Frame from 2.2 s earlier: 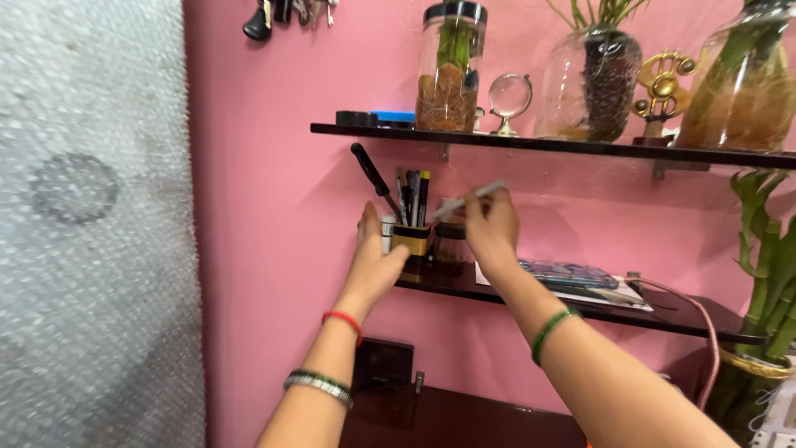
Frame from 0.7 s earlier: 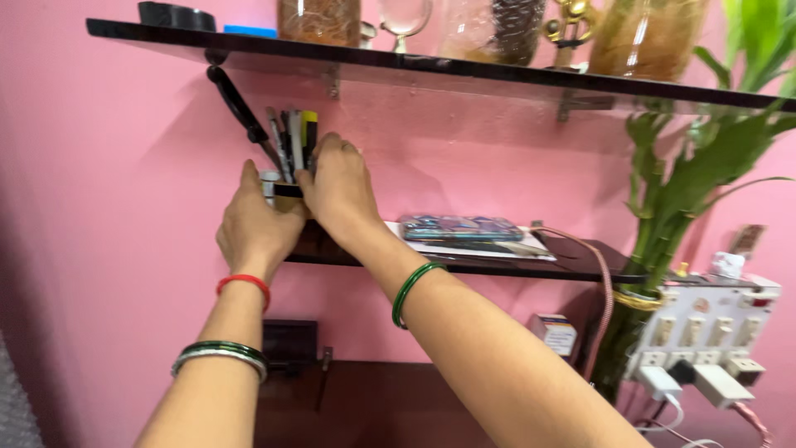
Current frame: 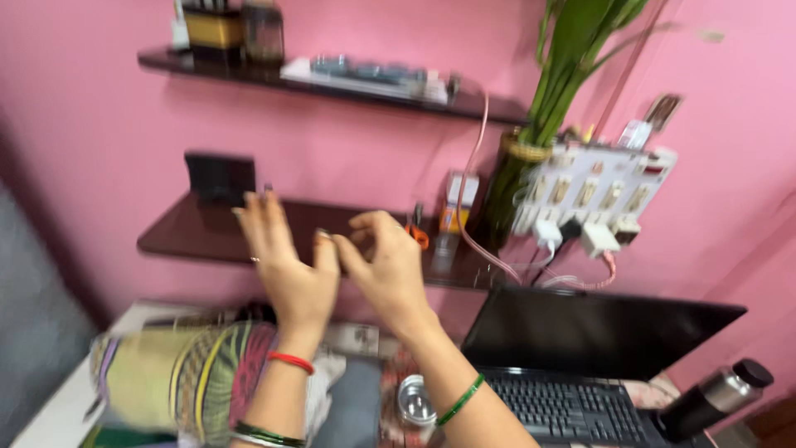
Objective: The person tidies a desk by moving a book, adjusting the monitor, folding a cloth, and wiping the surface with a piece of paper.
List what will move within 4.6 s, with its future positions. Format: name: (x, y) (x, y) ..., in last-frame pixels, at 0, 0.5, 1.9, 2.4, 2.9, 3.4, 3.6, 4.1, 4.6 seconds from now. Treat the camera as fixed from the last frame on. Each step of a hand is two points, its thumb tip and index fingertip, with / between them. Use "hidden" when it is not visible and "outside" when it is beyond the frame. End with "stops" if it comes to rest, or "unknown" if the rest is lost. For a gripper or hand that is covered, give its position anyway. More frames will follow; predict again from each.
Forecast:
green patterned towel: (187, 380) (187, 380) (151, 379) (282, 427) outside outside outside outside outside
left hand: (319, 236)/(267, 191) (336, 408)/(313, 372) (191, 422)/(237, 399) (235, 391)/(262, 347) outside outside outside outside outside
right hand: (337, 238)/(357, 224) (348, 398)/(356, 389) (264, 381)/(259, 366) outside outside outside outside outside/(634, 436) (649, 433)/(643, 438)

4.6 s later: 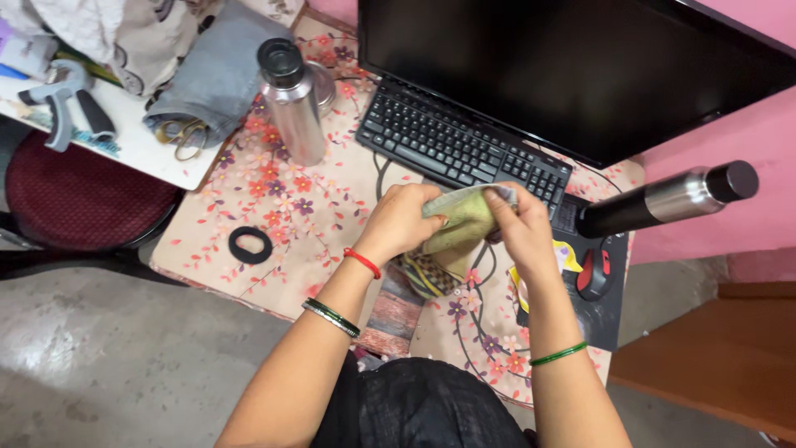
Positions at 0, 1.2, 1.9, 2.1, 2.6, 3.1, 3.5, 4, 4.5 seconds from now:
green patterned towel: (455, 231) (468, 208) (457, 170) (455, 161) (459, 186) (487, 180) (441, 246) (431, 228) (433, 231)
left hand: (444, 219)/(444, 201) (516, 175)/(533, 125) (509, 69)/(508, 85) (462, 39)/(460, 53) (392, 62)/(400, 70) (346, 157)/(364, 154) (322, 243)/(329, 245) (337, 209)/(326, 198) (323, 244)/(309, 195)
right hand: (490, 195)/(483, 199) (528, 161)/(524, 151) (479, 218)/(484, 218) (519, 201)/(513, 204) (565, 246)/(573, 228) (593, 279)/(591, 255) (540, 327)/(537, 317) (540, 257)/(557, 247) (563, 263)/(567, 267)

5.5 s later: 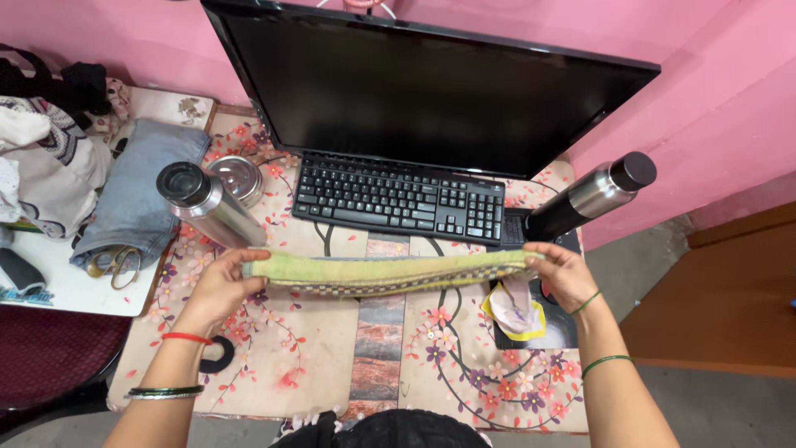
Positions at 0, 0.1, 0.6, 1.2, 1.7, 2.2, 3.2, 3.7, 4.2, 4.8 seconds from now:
green patterned towel: (392, 271) (393, 263) (413, 273) (401, 228) (398, 217) (394, 219) (401, 214) (397, 211) (398, 213) (401, 197)
left hand: (266, 282)/(270, 256) (261, 279)/(263, 252) (274, 266)/(275, 254) (295, 176)/(284, 172) (297, 163)/(288, 157) (293, 176)/(288, 176) (304, 170)/(297, 181) (301, 165)/(290, 175) (305, 167)/(295, 176) (367, 204)/(335, 183)
right hand: (525, 262)/(522, 248) (532, 264)/(528, 243) (560, 273)/(564, 260) (510, 200)/(518, 200) (511, 189)/(512, 193) (510, 196)/(523, 201) (506, 193)/(522, 197) (505, 190)/(519, 198) (507, 191)/(522, 197) (507, 237)/(531, 233)

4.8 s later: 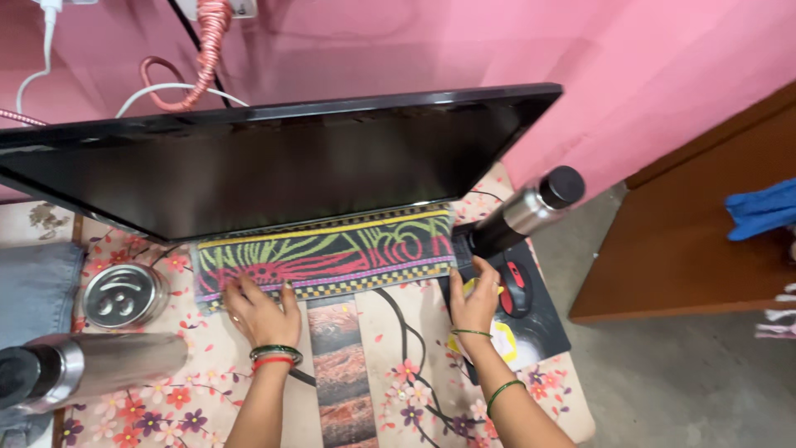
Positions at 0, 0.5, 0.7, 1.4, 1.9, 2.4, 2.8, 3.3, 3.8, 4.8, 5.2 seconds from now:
steel bottle with black cap: (87, 367) (87, 367) (87, 367) (77, 371) (21, 353) (23, 281) (36, 286) (52, 272) (54, 253) stops
black and steel bottle: (525, 213) (517, 210) (527, 220) (297, 366) (98, 382) (31, 304) (50, 290) (127, 271) (136, 242) (113, 248) (113, 248)
left hand: (287, 284)/(239, 273) (386, 333)/(351, 300) (373, 356)/(335, 329) (151, 363)/(18, 410) (74, 364)/(8, 358) (64, 306)/(9, 283) (63, 325)/(20, 278) (71, 313)/(30, 268) (76, 290)/(30, 261) (106, 424)/(88, 406) outside
right hand: (453, 273)/(475, 260) (484, 219)/(539, 193) (499, 224)/(542, 205) (278, 398)/(299, 365) (86, 415)/(125, 362) (16, 334)/(67, 273) (37, 327)/(88, 266) (119, 321)/(152, 283) (130, 294)/(158, 265) (198, 380)/(203, 341) outside

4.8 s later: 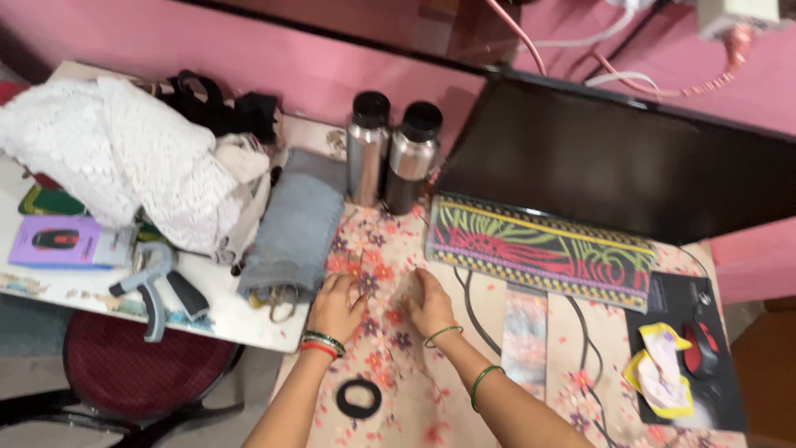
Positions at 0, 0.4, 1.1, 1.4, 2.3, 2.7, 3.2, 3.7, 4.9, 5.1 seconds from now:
yellow and white paper: (660, 370) (660, 370) (660, 370) (660, 370) (629, 366) (625, 334) (619, 352) (613, 381) stops
left hand: (364, 297)/(356, 279) (442, 387)/(434, 372) (528, 403)/(523, 391) (547, 402)/(545, 386) (578, 408)/(582, 409) (533, 438)/(535, 427) outside outside outside outside
right hand: (409, 299)/(421, 271) (457, 405)/(454, 390) (568, 408)/(563, 401) (643, 405)/(637, 398) (637, 372)/(638, 343) (617, 341)/(617, 326) (622, 363)/(622, 349) (595, 405)/(592, 382) outside outside

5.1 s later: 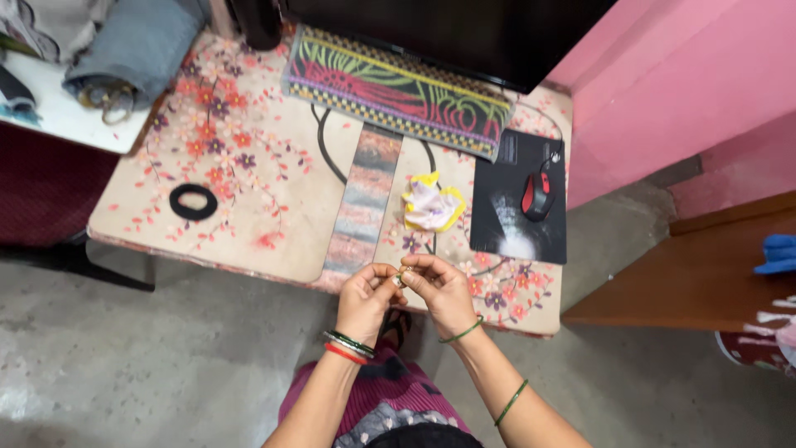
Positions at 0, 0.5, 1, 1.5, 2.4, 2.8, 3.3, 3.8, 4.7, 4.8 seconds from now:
yellow and white paper: (432, 203) (432, 203) (432, 203) (432, 203) (432, 203) (412, 201) (449, 171) (350, 285) (460, 235) (398, 257)
small metal trinket: (399, 277) (401, 157) outside outside hidden hidden hidden hidden hidden hidden
left hand: (397, 278)/(397, 275) (394, 153)/(391, 145) outside outside outside (390, 185)/(382, 155) (377, 259)/(377, 252) (303, 295)/(302, 289) (341, 248)/(337, 226) (356, 246)/(352, 224)
right hand: (406, 277)/(406, 263) (413, 158)/(408, 148) outside outside outside (408, 213)/(407, 184) (450, 180)/(451, 164) (365, 297)/(346, 283) (452, 252)/(452, 232) (399, 280)/(400, 259)

